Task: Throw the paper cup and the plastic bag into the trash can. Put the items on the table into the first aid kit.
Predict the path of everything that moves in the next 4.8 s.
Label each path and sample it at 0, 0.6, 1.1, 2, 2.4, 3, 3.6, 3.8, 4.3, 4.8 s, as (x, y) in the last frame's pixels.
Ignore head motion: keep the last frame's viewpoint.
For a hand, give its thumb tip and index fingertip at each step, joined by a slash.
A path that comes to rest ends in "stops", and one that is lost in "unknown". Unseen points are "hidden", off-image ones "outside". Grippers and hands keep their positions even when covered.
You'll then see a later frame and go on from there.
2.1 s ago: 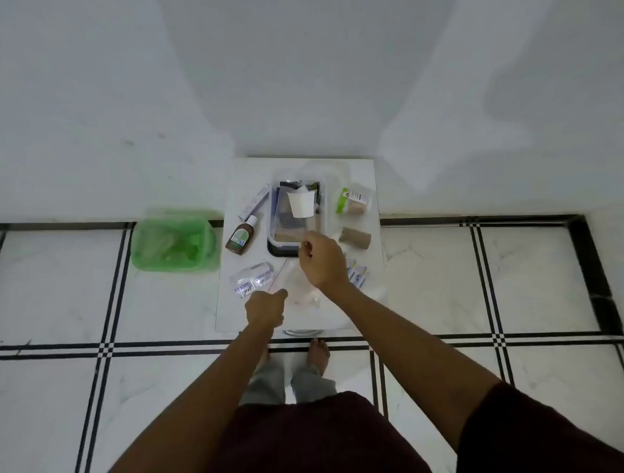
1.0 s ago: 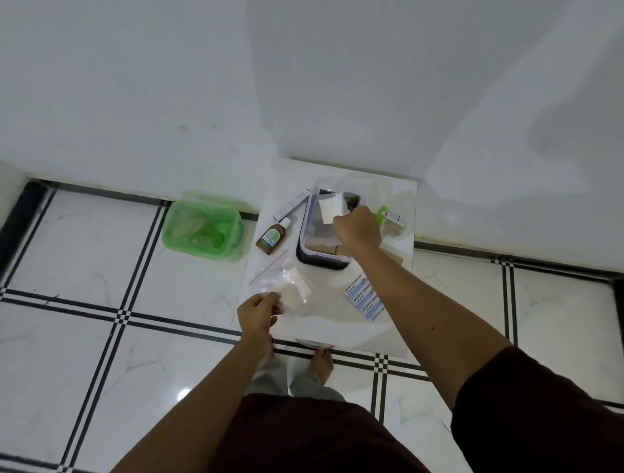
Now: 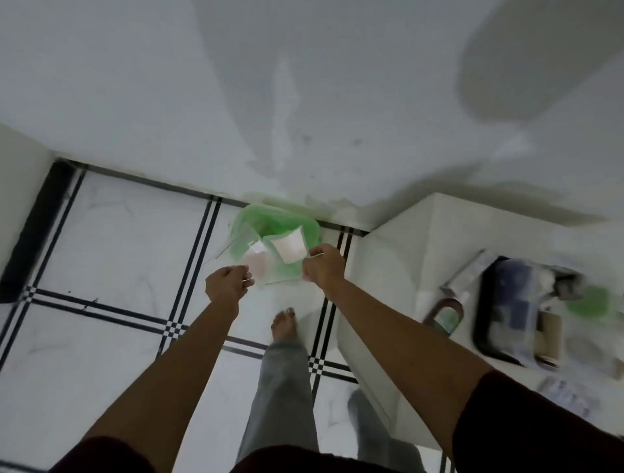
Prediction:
clear plastic bag: (250, 255) (277, 254) stops
brown antiseptic bottle: (446, 316) (446, 316) (446, 316) hidden hidden (451, 309) (505, 307) (578, 328) (544, 316) (540, 311)
small jar with green lid: (595, 302) (595, 302) (595, 302) (595, 302) (595, 302) (583, 300) outside (617, 269) (547, 274) (573, 286)
left hand: (247, 268)/(247, 270) (242, 259)/(242, 263) (291, 254)/(291, 249) (550, 340)/(550, 327) (556, 337)/(554, 322) (471, 340)/(450, 310) (510, 331)/(527, 296) (577, 347)/(601, 333) (540, 332)/(546, 325) (569, 320)/(548, 300)
right hand: (307, 266)/(306, 257) (290, 260)/(289, 259) (325, 262)/(324, 255) (615, 353)/(571, 332) outside outside/(617, 296) outside outside (568, 299)/(571, 280) outside

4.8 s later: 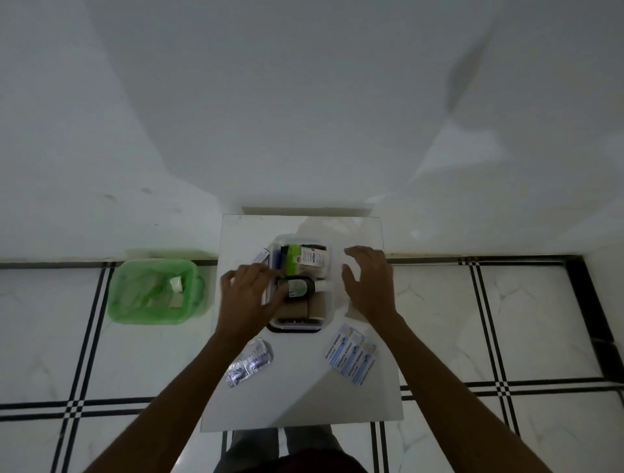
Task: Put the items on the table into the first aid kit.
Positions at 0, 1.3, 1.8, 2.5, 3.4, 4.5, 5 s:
tan bandage roll: (355, 311) (305, 303) (299, 308) (305, 311) (305, 311) hidden hidden
slim white ointment box: (260, 257) (276, 272) (283, 263) stops
silver blister pack: (249, 363) (249, 363) (249, 363) (249, 363) (245, 375) (304, 345) (295, 350)
blue and white adhesive bandage strips: (351, 354) (351, 354) (351, 354) (351, 354) (345, 347) (330, 302) (299, 298)
left hand: (283, 287)/(275, 276) (283, 285)/(275, 289) (286, 296)/(277, 267) (252, 361)/(241, 338) (244, 364)/(239, 367) (294, 290)/(293, 280) (249, 307)/(249, 303)
right hand: (347, 267)/(347, 251) (303, 320)/(301, 298) (302, 309)/(298, 292) (342, 330)/(346, 318) (341, 346)/(356, 340) (345, 300)/(351, 299) (317, 296)/(327, 300)

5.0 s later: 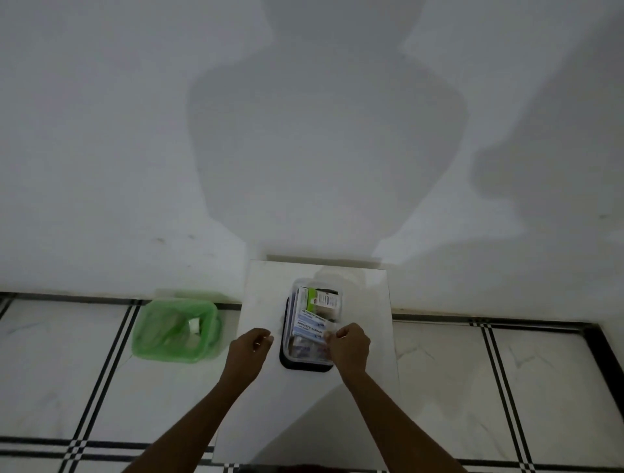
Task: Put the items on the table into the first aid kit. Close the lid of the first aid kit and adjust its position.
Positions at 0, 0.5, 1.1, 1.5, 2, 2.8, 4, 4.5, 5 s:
blue and white adhesive bandage strips: (314, 327) (320, 331) (323, 321) (324, 320) (289, 323) (289, 323) hidden hidden hidden
clear plastic first aid box: (313, 323) (313, 322) (313, 324) (313, 323) (286, 321) (271, 331) (296, 326) stops
black lid with first aid label: (303, 366) (303, 366) (303, 366) (303, 366) (322, 333) (316, 330) (296, 322) stops
left hand: (269, 337)/(269, 334) (293, 331)/(286, 328) (292, 333)/(286, 320) (292, 331)/(288, 322) (259, 342)/(260, 330) (242, 349)/(241, 338) (270, 335)/(267, 325) (270, 324)/(270, 316) (271, 329)/(269, 316)
right hand: (328, 332)/(337, 337) (331, 331)/(346, 333) (327, 334)/(332, 329) (323, 335)/(324, 336) (335, 354)/(344, 362) (333, 359)/(339, 361) (276, 349)/(280, 340) (317, 326)/(318, 329) (321, 331)/(321, 330)

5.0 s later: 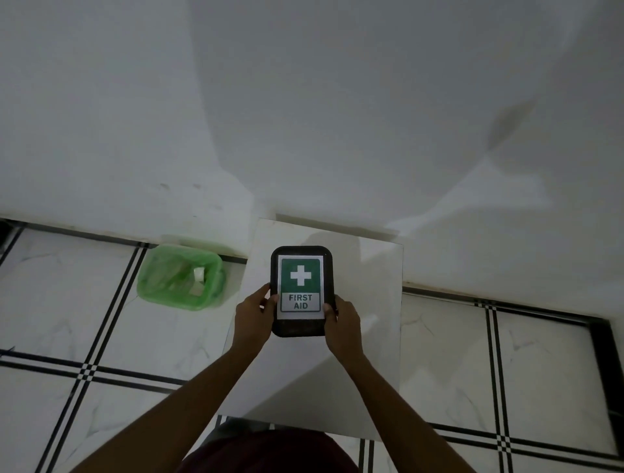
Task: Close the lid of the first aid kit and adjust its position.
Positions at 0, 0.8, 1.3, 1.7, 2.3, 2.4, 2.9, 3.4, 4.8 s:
left hand: (274, 296)/(274, 282) (271, 282)/(275, 301) (279, 275)/(279, 292) (294, 281)/(283, 255) (299, 281)/(286, 255) (298, 280)/(285, 253) (290, 250)/(283, 243) (292, 236)/(290, 262) (298, 297)/(291, 267)
right hand: (327, 304)/(326, 303) (329, 285)/(329, 298) (333, 286)/(328, 297) (302, 292)/(335, 265) (310, 282)/(336, 257) (310, 281)/(333, 256) (329, 264)/(341, 254) (341, 252)/(334, 266) (307, 294)/(326, 270)

